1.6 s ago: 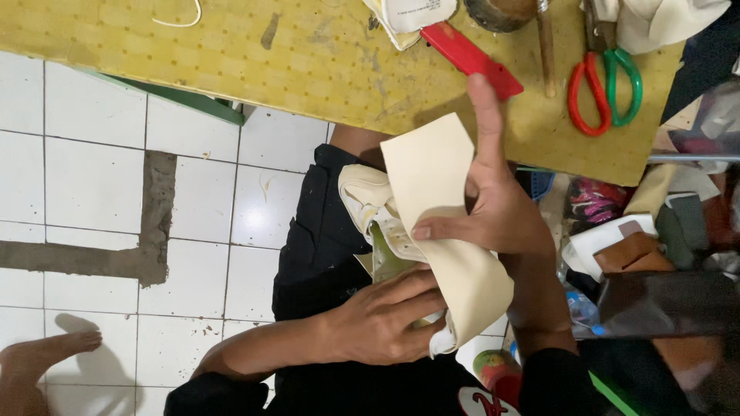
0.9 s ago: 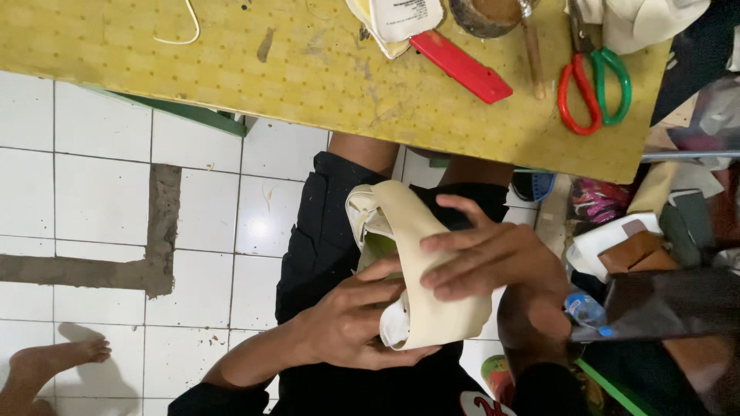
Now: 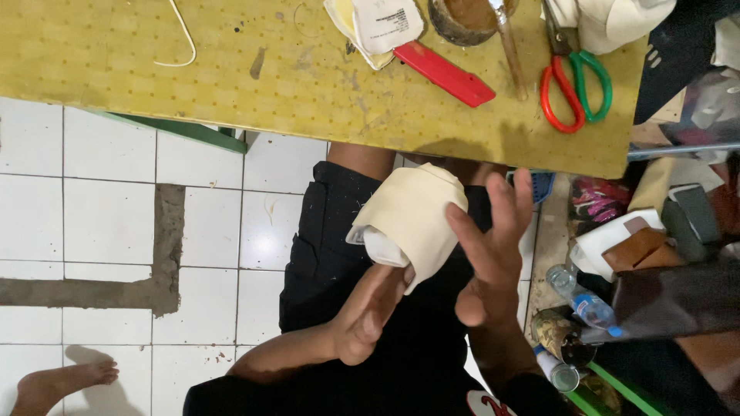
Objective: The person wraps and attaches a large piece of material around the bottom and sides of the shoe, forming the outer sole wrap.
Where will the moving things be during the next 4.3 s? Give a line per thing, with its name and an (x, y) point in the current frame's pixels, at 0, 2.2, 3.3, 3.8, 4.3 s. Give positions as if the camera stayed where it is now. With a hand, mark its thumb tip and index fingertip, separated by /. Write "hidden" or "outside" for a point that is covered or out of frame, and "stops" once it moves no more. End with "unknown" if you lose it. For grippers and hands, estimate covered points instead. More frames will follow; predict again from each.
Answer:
cream shoe with leather wrap and lime insole: (410, 225) (460, 124) (455, 177) (458, 189) (458, 193)
left hand: (375, 321)/(420, 237) (395, 111)/(360, 78) (375, 145)/(380, 107) (392, 154)/(393, 124) (398, 168)/(404, 133)
right hand: (475, 330)/(449, 219) (513, 236)/(509, 157) (537, 240)/(497, 168) (543, 245)/(510, 177) (545, 253)/(523, 186)

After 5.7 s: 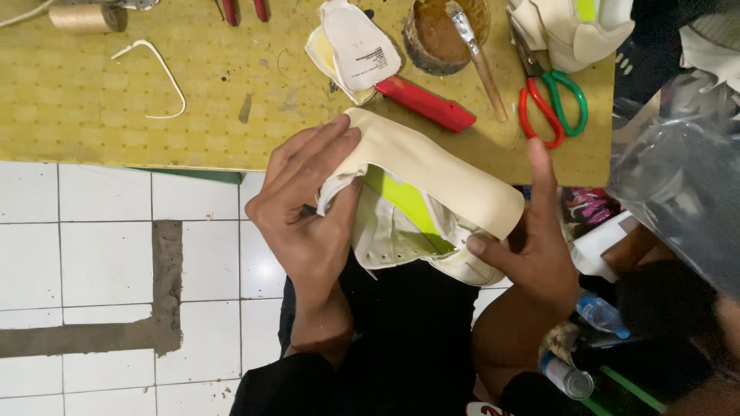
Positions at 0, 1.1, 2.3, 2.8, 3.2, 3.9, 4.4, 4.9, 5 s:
cream shoe with leather wrap and lime insole: (422, 199) (412, 212) (406, 185) (391, 177) (408, 183) (512, 203) (449, 168) (403, 189) (402, 192)
left hand: (352, 183)/(356, 142) (343, 169)/(347, 130) (384, 175)/(381, 147) (404, 204)/(401, 183) (389, 212)/(414, 205) (441, 211)/(468, 134) (419, 159)/(408, 107) (450, 245)/(421, 238) (433, 226)/(397, 219)
right hand: (472, 249)/(532, 154) (477, 260)/(469, 222) (504, 197)/(523, 133) (449, 185)/(416, 179) (440, 213)/(443, 195) (572, 181)/(564, 143) (521, 154)/(588, 64) (480, 264)/(511, 261) (484, 267)/(509, 252)

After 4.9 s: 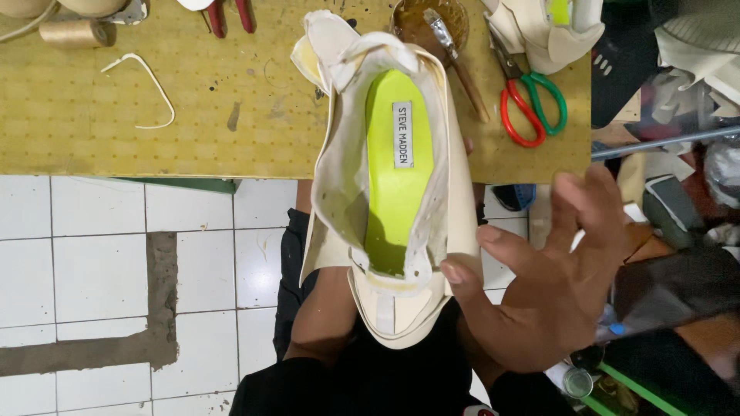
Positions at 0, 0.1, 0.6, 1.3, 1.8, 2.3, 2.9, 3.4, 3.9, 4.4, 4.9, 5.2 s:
cream shoe with leather wrap and lime insole: (391, 191) (390, 194) (443, 241) (396, 125) (341, 203) (336, 207) (349, 216) (345, 229) (353, 223) (354, 219) (348, 215) (345, 219)
left hand: (438, 244)/(410, 238) (422, 226)/(387, 221) (418, 194)/(433, 183) (281, 244)/(313, 129) (274, 270)/(252, 163) (239, 284)/(231, 166) (246, 298)/(247, 172) (244, 291)/(251, 167) (238, 285)/(256, 164) (250, 282)/(262, 162) (274, 264)/(269, 209) (269, 300)/(254, 173)
right hand: (458, 256)/(486, 253) (462, 259)/(485, 244) (493, 185)/(485, 152) (525, 101)/(540, 98) (505, 147)/(513, 144) (506, 168)/(499, 164) (491, 201)/(498, 170) (505, 208)/(491, 191) (472, 231)/(487, 226) (471, 226)/(479, 231) (493, 195)/(518, 174) (506, 172)/(510, 160)

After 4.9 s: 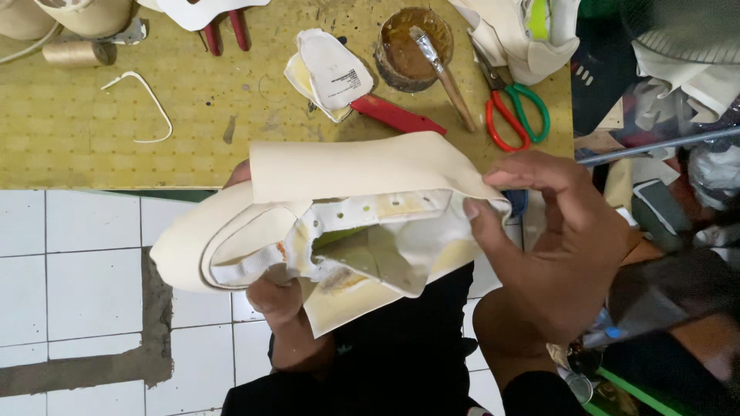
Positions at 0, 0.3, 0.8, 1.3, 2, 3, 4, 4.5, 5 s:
cream shoe with leather wrap and lime insole: (341, 225) (338, 229) (344, 221) (346, 158) (389, 174) (399, 180) (388, 184) stops
left hand: (269, 275)/(264, 222) (265, 308)/(249, 187) (237, 306)/(224, 195) (227, 213)/(254, 148) (338, 167)/(279, 130) (454, 227)/(448, 231) (461, 230)/(445, 200) (461, 228)/(450, 185) (456, 232)/(443, 158)
right hand: (479, 203)/(502, 183) (490, 180)/(494, 170) (470, 204)/(558, 113) (482, 237)/(492, 166) (442, 242)/(505, 165) (443, 275)/(495, 190) (480, 231)/(500, 217) (476, 233)/(501, 216) (480, 237)/(495, 226)

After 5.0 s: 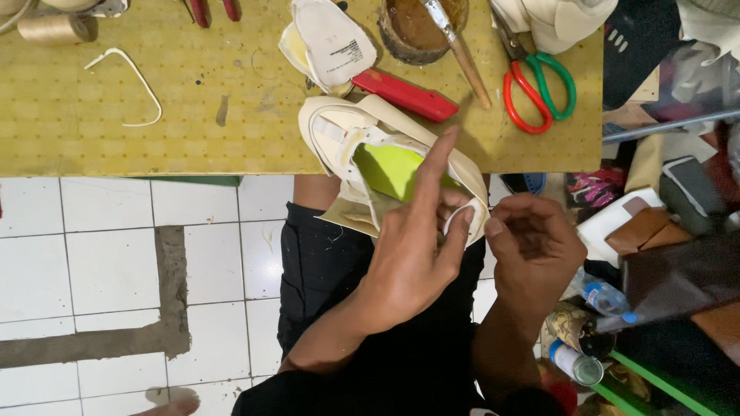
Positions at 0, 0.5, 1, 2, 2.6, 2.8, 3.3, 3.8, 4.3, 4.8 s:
cream shoe with leather wrap and lime insole: (393, 168) (393, 168) (396, 169) (399, 175) (424, 184) (430, 186) (429, 189) (430, 188) (451, 224) (427, 218)
left hand: (464, 220)/(451, 139) (468, 222)/(445, 142) (470, 227)/(442, 148) (478, 236)/(428, 151) (464, 258)/(384, 165) (467, 273)/(365, 173) (459, 263)/(363, 184) (453, 265)/(352, 192) (437, 298)/(347, 195) (426, 262)/(354, 200)
right hand: (491, 224)/(508, 212) (495, 208)/(501, 210) (498, 208)/(500, 210) (498, 211)/(514, 210) (519, 251)/(560, 202) (517, 247)/(572, 201) (500, 257)/(588, 216) (488, 259)/(588, 232) (501, 296)/(575, 226) (488, 237)/(531, 174)

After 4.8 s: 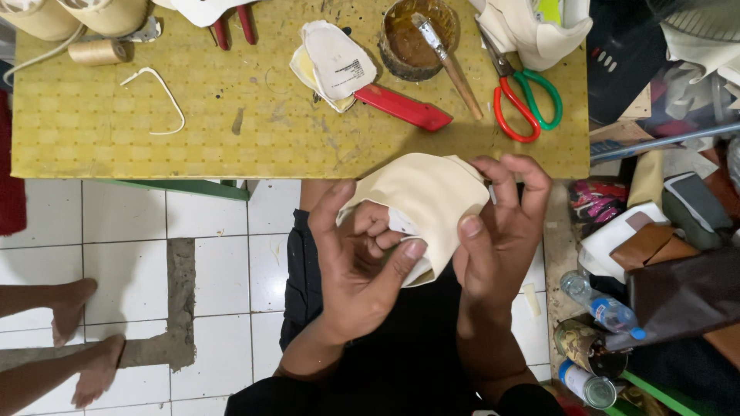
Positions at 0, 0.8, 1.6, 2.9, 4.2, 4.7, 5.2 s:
cream shoe with leather wrap and lime insole: (416, 210) (404, 208) (429, 194) (401, 201) (402, 215) (402, 208) (362, 183)
left hand: (417, 253)/(351, 194) (423, 248)/(331, 198) (436, 230)/(390, 184) (428, 247)/(381, 214) (388, 240)/(350, 188) (380, 231)/(345, 179) (302, 185)/(292, 156)
right hand: (469, 225)/(509, 170) (447, 238)/(472, 235) (475, 218)/(489, 215) (446, 220)/(476, 201) (433, 321)/(424, 242) (504, 268)/(516, 190) (359, 297)/(446, 204)

